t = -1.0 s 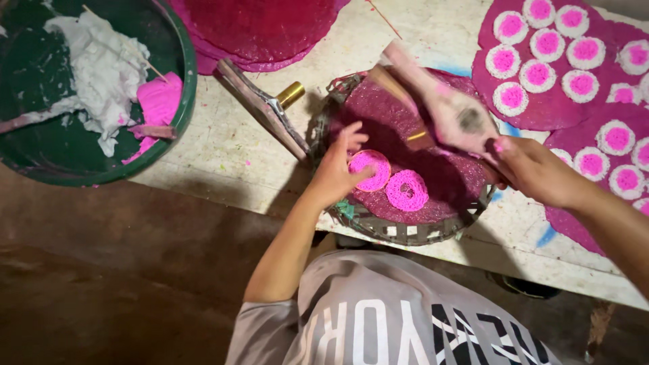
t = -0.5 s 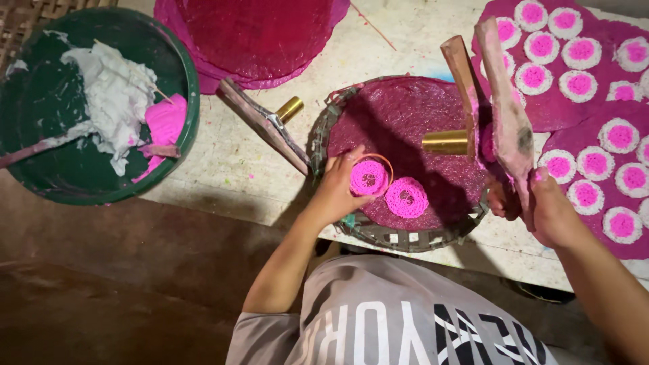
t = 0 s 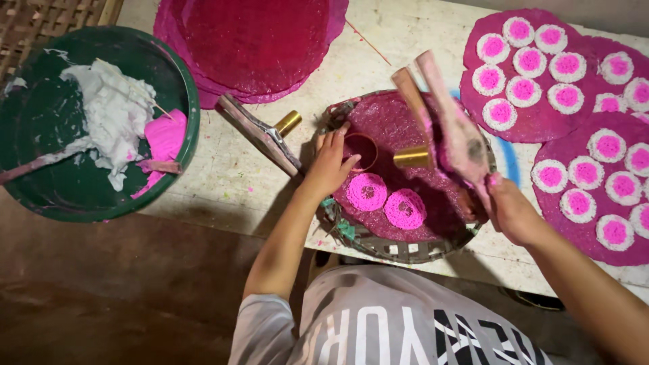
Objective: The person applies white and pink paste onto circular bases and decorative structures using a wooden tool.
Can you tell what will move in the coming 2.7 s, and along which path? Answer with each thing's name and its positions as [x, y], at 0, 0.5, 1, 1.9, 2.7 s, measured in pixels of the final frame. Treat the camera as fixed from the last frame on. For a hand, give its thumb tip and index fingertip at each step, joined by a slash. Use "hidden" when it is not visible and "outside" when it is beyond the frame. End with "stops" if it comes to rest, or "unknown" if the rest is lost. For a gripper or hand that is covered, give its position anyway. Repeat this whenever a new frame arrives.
wooden dough press with brass nozzle and pink paste: [456, 144] [361, 131] [366, 133] [411, 112] [521, 158]
small orange ring mold: [358, 152] [355, 160] [355, 160] [355, 160] [376, 156]
left hand: [360, 157]/[346, 123] [280, 100]/[296, 112] [294, 108]/[303, 120] [338, 130]/[339, 114] [382, 172]/[351, 125]
right hand: [490, 174]/[480, 204] [392, 130]/[413, 158] [391, 133]/[412, 148] [452, 126]/[452, 155] [549, 206]/[506, 219]

